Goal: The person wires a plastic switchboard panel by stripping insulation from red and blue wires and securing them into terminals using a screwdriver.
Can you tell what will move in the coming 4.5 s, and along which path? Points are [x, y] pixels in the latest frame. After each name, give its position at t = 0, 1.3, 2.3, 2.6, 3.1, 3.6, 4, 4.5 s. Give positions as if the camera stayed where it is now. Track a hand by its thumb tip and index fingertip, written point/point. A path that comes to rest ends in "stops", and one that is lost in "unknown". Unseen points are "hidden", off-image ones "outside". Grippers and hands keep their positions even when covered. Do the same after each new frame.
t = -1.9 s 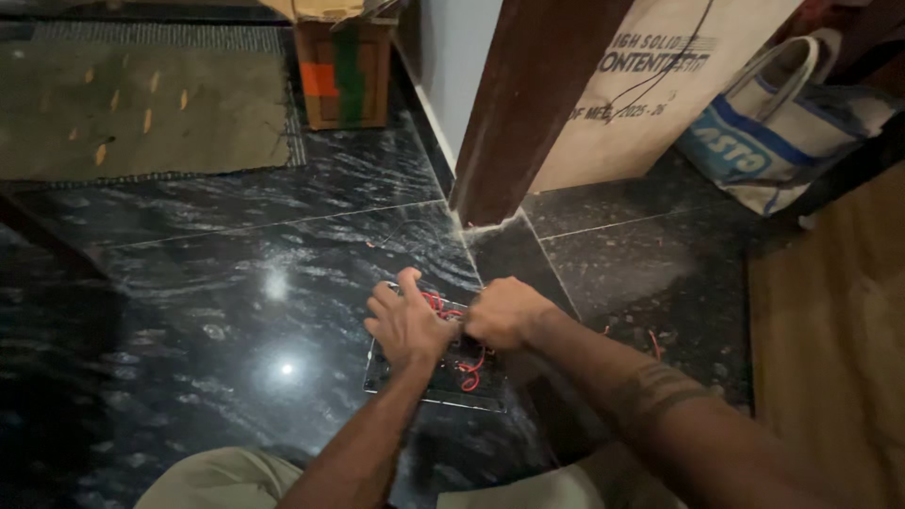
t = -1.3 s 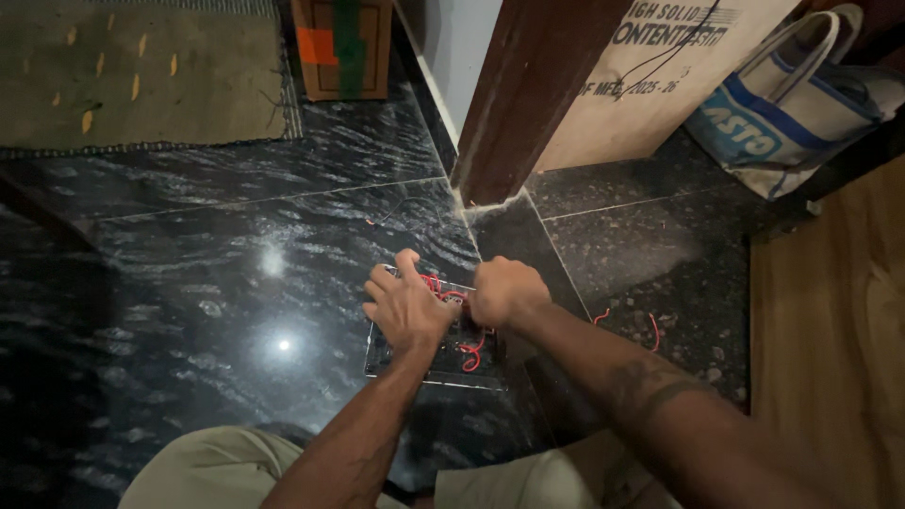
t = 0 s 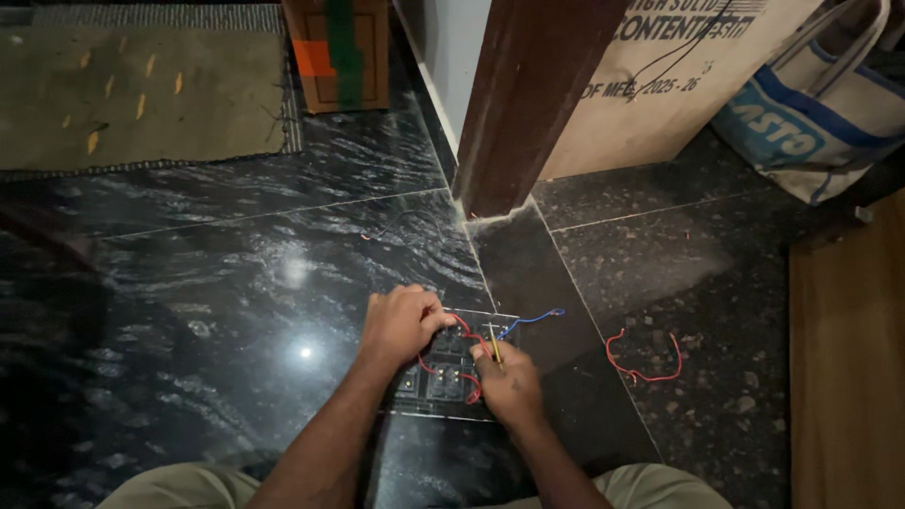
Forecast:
black plastic switchboard panel: [450, 363] [429, 381] [428, 376] [428, 375] [430, 368] [432, 382] stops
yellow screwdriver: [496, 349] [510, 359] [505, 344] [514, 344] [607, 337] [592, 326] [495, 352] [497, 352]
short red wire: [611, 356] [611, 356] [611, 356] [611, 356] [611, 356] [588, 315] [485, 323] [455, 341]
left hand: [452, 320]/[434, 318] [397, 342]/[384, 341] [474, 348]/[481, 335] [470, 344]/[464, 346] [455, 345]/[450, 345] [468, 320]/[462, 326] [483, 326]/[488, 327] [454, 285]/[457, 290]
right hand: [473, 348]/[469, 351] [490, 354]/[483, 351] [475, 363]/[479, 336] [496, 353]/[501, 359] [583, 349]/[585, 345] [574, 332]/[585, 333] [470, 349]/[481, 344] [481, 367]/[486, 373]

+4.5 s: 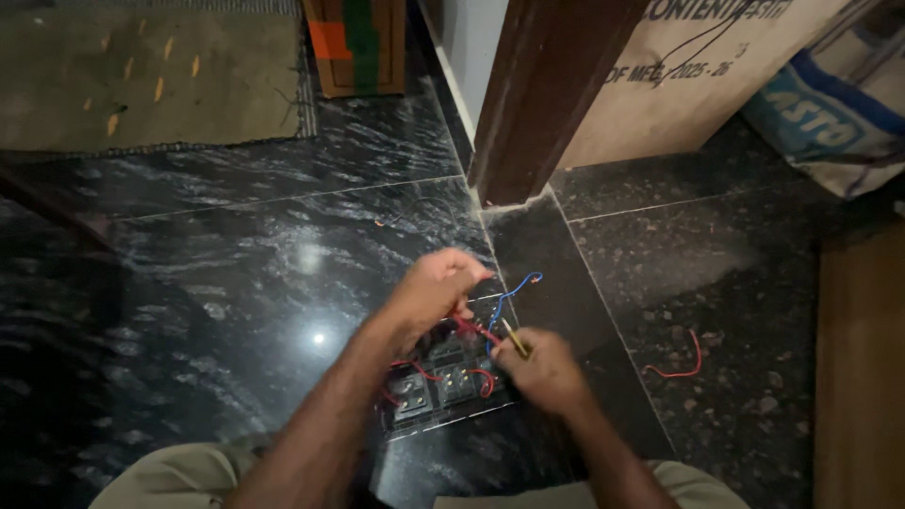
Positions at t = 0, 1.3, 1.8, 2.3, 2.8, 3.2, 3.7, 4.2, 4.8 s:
yellow screwdriver: [515, 341] [514, 345] [539, 328] [533, 324] [542, 329] [527, 355] [518, 336] [546, 316] [506, 346]
short red wire: [478, 325] [470, 304] [466, 309] [478, 321] [468, 332] [473, 326] [471, 317] [463, 317] [441, 314]
left hand: [474, 270]/[477, 275] [484, 307]/[489, 293] [494, 324]/[502, 307] [493, 328]/[492, 328] [498, 341]/[500, 334] [493, 334]/[498, 328] [488, 319]/[495, 318] [493, 316]/[498, 314] [482, 319]/[487, 318]
right hand: [499, 355]/[503, 361] [497, 330]/[499, 317] [510, 329]/[507, 326] [510, 326]/[516, 344] [515, 336]/[517, 348] [513, 332]/[508, 345] [497, 334]/[501, 310] [506, 323]/[502, 320] [493, 331]/[495, 319]

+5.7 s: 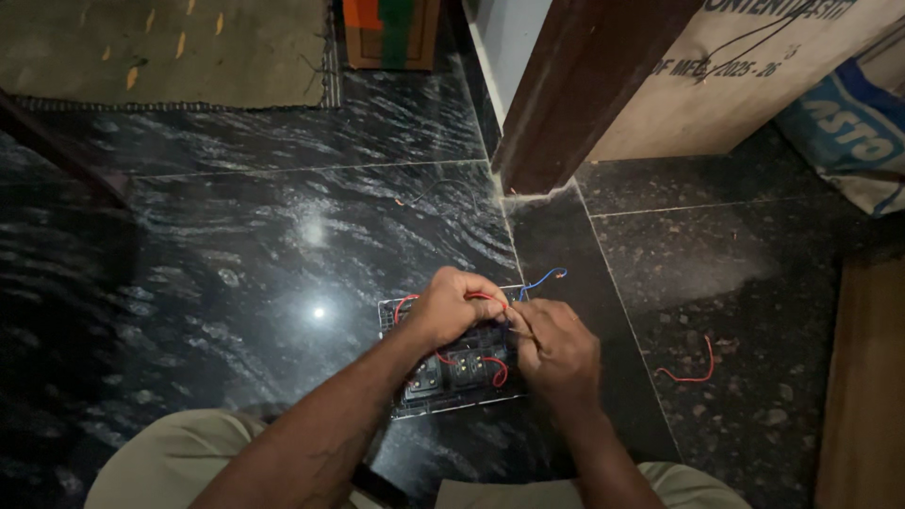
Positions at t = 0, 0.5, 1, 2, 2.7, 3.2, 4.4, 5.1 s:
yellow screwdriver: [526, 334] [556, 326] [531, 341] [519, 326] [531, 326] [530, 314] [520, 323] [528, 316]
short red wire: [488, 297] [497, 308] [483, 301] [478, 295] [473, 299] [468, 295] hidden hidden
left hand: [499, 306]/[505, 305] [499, 314]/[504, 310] [492, 312]/[498, 311] [492, 301]/[495, 306] [483, 303]/[483, 297] [477, 306]/[479, 300] [465, 308]/[470, 295] [473, 309]/[481, 302]
right hand: [513, 316]/[513, 303] [521, 333]/[512, 326] [503, 325]/[505, 315] [510, 316]/[507, 304] [504, 325]/[509, 326] [496, 308]/[495, 330] [495, 330]/[496, 342] [518, 332]/[511, 316]

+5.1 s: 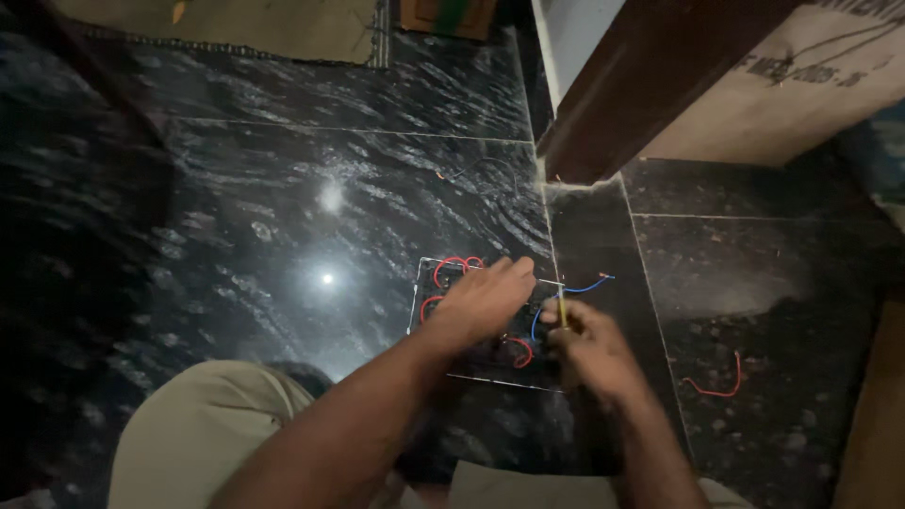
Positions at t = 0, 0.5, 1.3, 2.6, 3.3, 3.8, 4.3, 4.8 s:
yellow screwdriver: [563, 314] [595, 301] [564, 288] [567, 290] [566, 291] [563, 288] [561, 290] [572, 291]
left hand: [510, 299]/[518, 293] [511, 302]/[527, 294] [522, 294]/[530, 293] [527, 298]/[527, 304] [533, 301]/[534, 303] [529, 302]/[528, 300] [531, 303]/[535, 303] [537, 304]/[538, 309]
right hand: [552, 329]/[544, 311] [574, 301]/[586, 306] [554, 289]/[567, 283] [563, 295]/[588, 286] [570, 302]/[579, 292] [571, 301]/[580, 292] [560, 300]/[568, 291] [575, 297]/[594, 284]

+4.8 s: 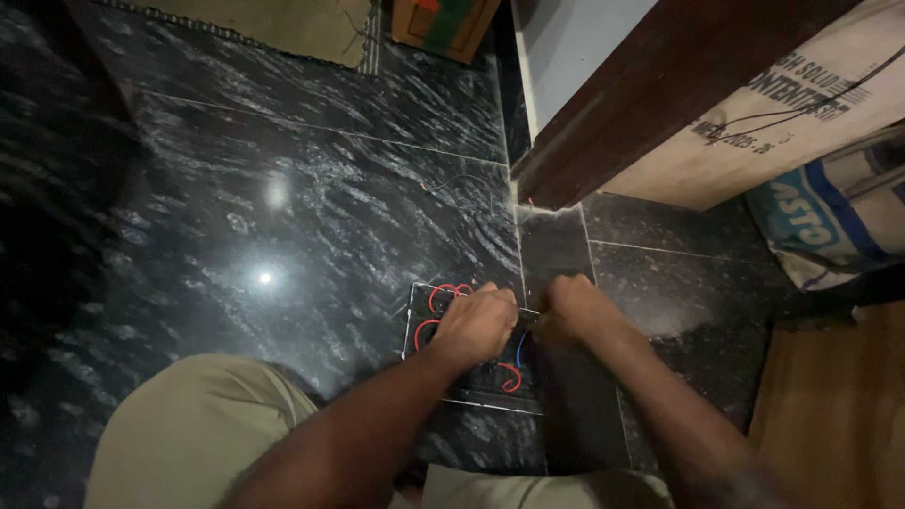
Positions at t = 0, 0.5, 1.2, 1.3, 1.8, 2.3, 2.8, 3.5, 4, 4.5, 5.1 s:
left hand: [510, 323]/[510, 327] [505, 323]/[508, 327] [505, 323]/[506, 329] [506, 323]/[506, 325] [504, 326]/[505, 328] [508, 329]/[507, 332] [504, 330]/[509, 327] [513, 352]/[508, 332] [514, 354]/[510, 338] [519, 351]/[510, 338] [521, 358]/[518, 340]
right hand: [540, 320]/[557, 310] [534, 319]/[555, 311] [540, 323]/[553, 311] [537, 324]/[549, 311] [537, 317]/[556, 310] [540, 333]/[557, 324] [556, 335]/[564, 332] [554, 343]/[567, 345] [556, 343]/[554, 338] [551, 331]/[550, 318] [539, 347]/[546, 336]

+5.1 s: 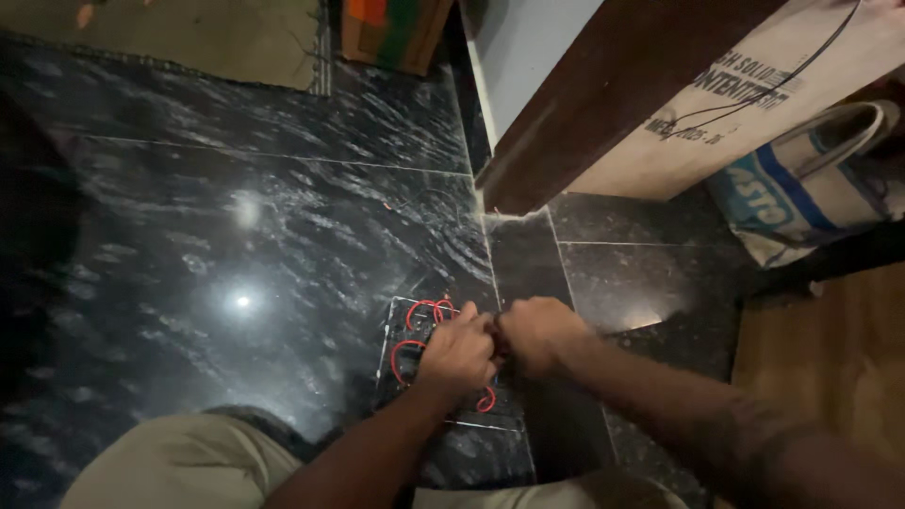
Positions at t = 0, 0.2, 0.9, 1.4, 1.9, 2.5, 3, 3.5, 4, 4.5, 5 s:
black plastic switchboard panel: [451, 363] [450, 360] [447, 359] [457, 365] [460, 368] [475, 360] [465, 356] [481, 360] [501, 377] stops
yellow screwdriver: hidden hidden [496, 318] [496, 358] [503, 355] [529, 373] [512, 393] [561, 376] [617, 356] [537, 346] [575, 349]
short red wire: [632, 387] [632, 387] [632, 387] [632, 387] [632, 387] [632, 387] [632, 387] [641, 364] [543, 357] [496, 341] [471, 317]
left hand: [497, 363]/[492, 345] [492, 357]/[485, 345] [493, 368]/[481, 348] [482, 331]/[489, 317] [484, 364]/[491, 360] [507, 359]/[501, 361] [500, 344]/[499, 356] [523, 343]/[504, 351] [563, 330]/[535, 325] [509, 354]/[495, 369] [475, 332]/[477, 352]
right hand: [514, 351]/[520, 337] [512, 358]/[517, 352] [513, 316]/[520, 319] [474, 373]/[490, 371] [487, 363]/[485, 367] [505, 376]/[502, 380] [506, 361]/[500, 377] [599, 396]/[624, 376] [586, 350]/[578, 349] [511, 343]/[506, 345] [555, 334]/[556, 326]

